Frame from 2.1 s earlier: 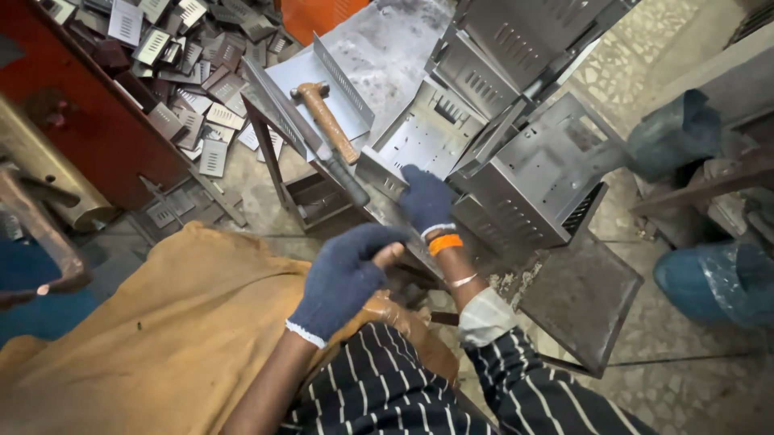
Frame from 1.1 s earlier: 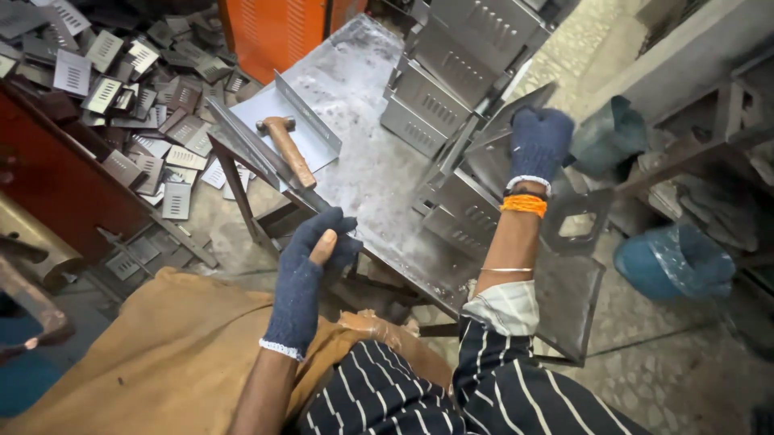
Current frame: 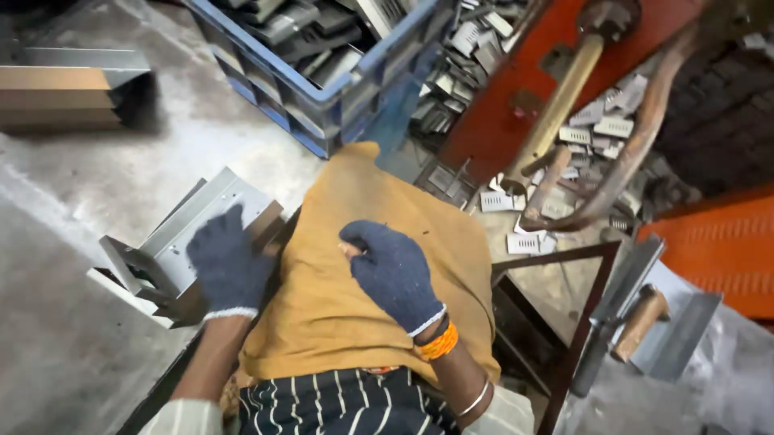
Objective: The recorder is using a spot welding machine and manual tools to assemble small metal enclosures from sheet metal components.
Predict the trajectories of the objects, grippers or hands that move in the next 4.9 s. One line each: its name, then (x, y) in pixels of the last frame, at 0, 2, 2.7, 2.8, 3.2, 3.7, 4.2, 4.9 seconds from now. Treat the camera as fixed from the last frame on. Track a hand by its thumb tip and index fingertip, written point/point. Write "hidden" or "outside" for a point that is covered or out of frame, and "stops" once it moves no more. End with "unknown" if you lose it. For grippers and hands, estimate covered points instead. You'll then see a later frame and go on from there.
perforated sheet metal chassis: (193, 242) hidden (538, 203) (539, 210) (538, 230) (540, 235) (543, 225) (552, 155)
small louvered metal panel: hidden (298, 61) (273, 109) (292, 123) (389, 221) (440, 241) (446, 233) (464, 159)
left hand: (272, 246)/(244, 212) (307, 65)/(279, 57) (258, 108)/(274, 94) (254, 126)/(288, 102) (387, 220)/(417, 229) (429, 221)/(448, 238) (457, 252)/(440, 214) (484, 199)/(451, 138)

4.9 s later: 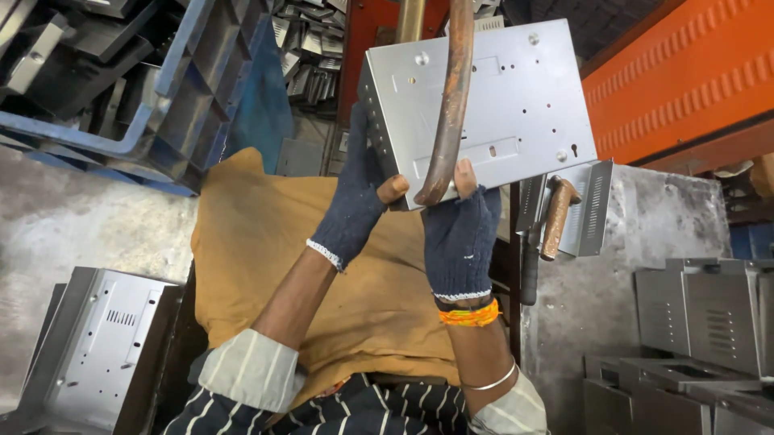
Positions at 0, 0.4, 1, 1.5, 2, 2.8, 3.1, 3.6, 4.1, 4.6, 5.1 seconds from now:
perforated sheet metal chassis: (481, 111) (490, 123) (467, 183) (483, 152) (494, 139) (476, 107) (472, 108) (442, 120) (405, 124) (419, 238) (501, 195)
small louvered metal panel: (380, 130) (383, 139) (423, 256) (441, 249) (446, 248) (458, 228) (462, 221) (419, 232) (375, 226) (382, 214) (394, 188)
left hand: (410, 182)/(363, 100) (410, 196)/(367, 114) (361, 202)/(387, 159) (386, 201)/(406, 176) (385, 212)/(403, 183) (448, 231)/(418, 174) (425, 221)/(398, 160) (360, 221)/(348, 162) (316, 208)/(316, 171) (374, 183)/(344, 151) (407, 219)/(393, 124)
right hand: (468, 167)/(462, 145) (470, 181)/(474, 152) (522, 208)/(495, 184) (525, 193)/(517, 168) (526, 195)/(526, 163) (529, 135)/(511, 108) (520, 142)/(504, 112) (483, 160)/(474, 122) (458, 157)/(459, 122) (475, 193)/(492, 172) (452, 168)/(472, 199)

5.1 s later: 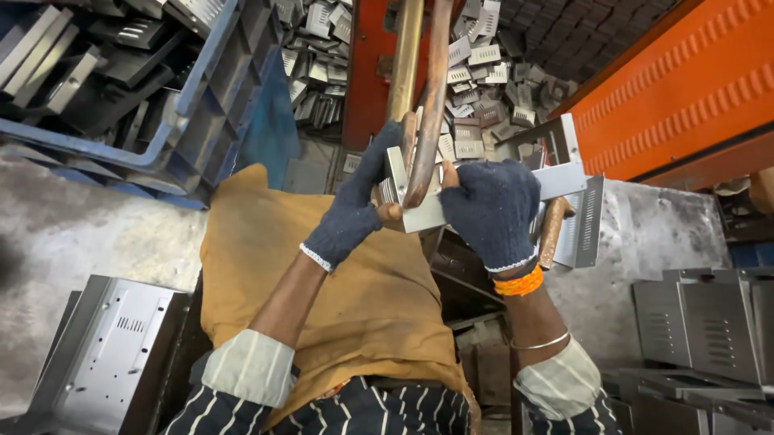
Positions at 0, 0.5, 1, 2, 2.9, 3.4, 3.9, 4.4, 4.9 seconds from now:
perforated sheet metal chassis: (490, 187) (494, 186) (481, 223) (315, 152) (347, 156) (325, 230) (399, 292) (612, 269) (627, 313)
small louvered metal panel: (392, 184) (400, 183) (379, 215) (428, 186) (443, 184) (426, 237) (496, 283) (589, 327) (573, 285)
left hand: (404, 210)/(390, 126) (412, 203)/(406, 132) (294, 197)/(345, 171) (390, 164)/(365, 169) (411, 154)/(383, 160) (386, 237)/(368, 235) (469, 283)/(442, 303) (547, 345)/(569, 319) (501, 323)/(510, 308)
right hand: (444, 164)/(464, 192) (445, 176)/(465, 194) (433, 208)/(450, 225) (402, 216)/(437, 149) (464, 196)/(455, 159) (426, 258)/(439, 194) (518, 237)/(477, 253) (657, 296)/(646, 319) (576, 279)/(600, 276)

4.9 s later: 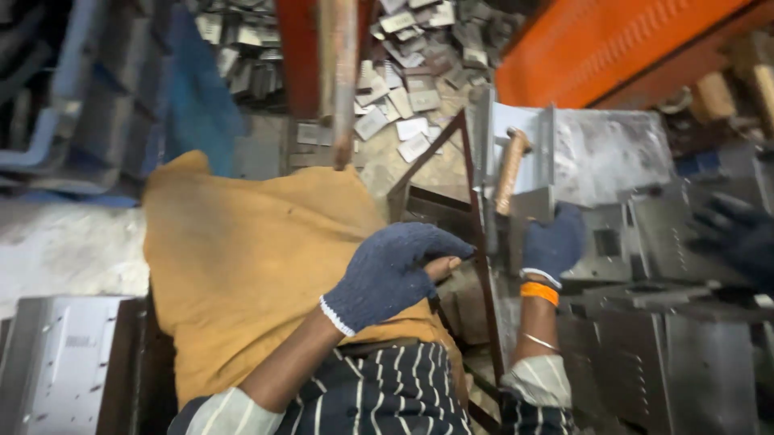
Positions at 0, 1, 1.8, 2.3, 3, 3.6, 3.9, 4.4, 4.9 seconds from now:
perforated sheet metal chassis: (580, 242) hidden hidden hidden (556, 246) stops
small louvered metal panel: (530, 224) hidden hidden hidden (521, 242) stops
perforated sheet metal chassis: (66, 365) outside (138, 238) (227, 199) (361, 141) (377, 149) (376, 152) (370, 108) (374, 63)
small louvered metal panel: hidden outside outside outside (213, 210) (290, 191) (297, 184) (285, 150) (288, 97)
left hand: (454, 264)/(462, 248) (95, 400)/(70, 400) outside outside (202, 165)/(225, 179) (259, 136)/(310, 161) (264, 123)/(317, 136) (329, 178)/(276, 114) (332, 123)/(276, 70)
right hand: (531, 217)/(553, 210) (134, 357)/(123, 339) (261, 266)/(289, 245) unknown

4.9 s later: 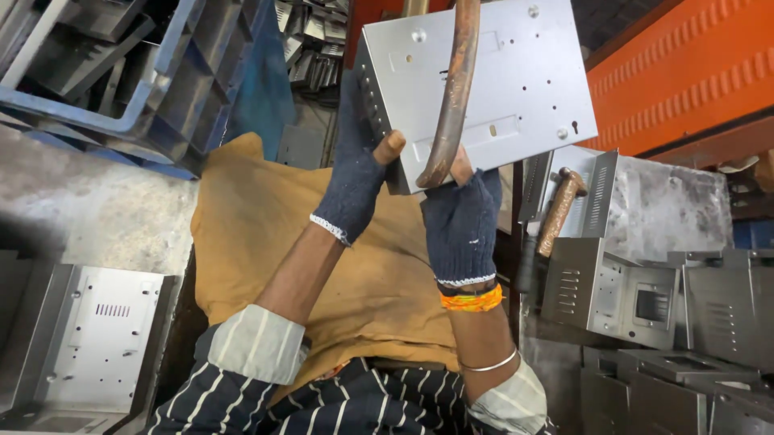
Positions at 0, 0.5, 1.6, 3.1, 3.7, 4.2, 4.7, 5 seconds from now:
perforated sheet metal chassis: (478, 91) (490, 86) (504, 120) (472, 97) (426, 105) (426, 102) (444, 213) (511, 176)
small louvered metal panel: (376, 111) (378, 105) (445, 220) (460, 216) (412, 224) (401, 210) (402, 191) (408, 174)
left hand: (407, 138)/(355, 73) (393, 149)/(359, 84) (391, 177)/(415, 146) (420, 208)/(392, 135) (363, 212)/(346, 135) (350, 185)/(330, 128) (387, 149)/(379, 118) (419, 199)/(399, 105)
right hand: (459, 153)/(462, 125) (461, 157)/(476, 122) (530, 171)/(526, 140) (518, 130)/(508, 98) (473, 141)/(465, 107) (505, 133)/(477, 115) (461, 158)/(466, 176) (466, 153)/(483, 172)

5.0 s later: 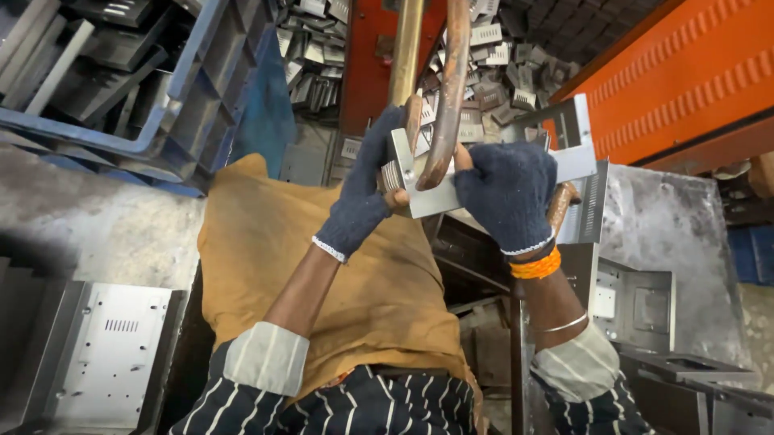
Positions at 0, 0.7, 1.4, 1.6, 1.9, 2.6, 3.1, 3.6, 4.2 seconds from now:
perforated sheet metal chassis: (496, 175) (493, 168) (404, 245) (393, 257) (330, 161) (317, 136) (339, 123) (336, 189) (717, 347)
small louvered metal panel: (397, 172) (396, 168) (354, 251) (393, 257) (436, 194) (433, 171) (447, 164) (441, 206) outside
left hand: (410, 199)/(390, 114) (408, 191)/(394, 110) (258, 225)/(303, 200) (319, 242)/(309, 246) (397, 155)/(362, 177) (388, 153)/(364, 142) (407, 133)/(384, 130) (400, 184)/(374, 191) (636, 430)/(709, 417)
right hand: (453, 155)/(470, 172) (447, 150)/(471, 174) (447, 221)/(451, 259) (463, 258)/(460, 237) (425, 220)/(448, 160) (412, 203)/(438, 145) (460, 172)/(470, 123) (477, 184)/(451, 161) outside

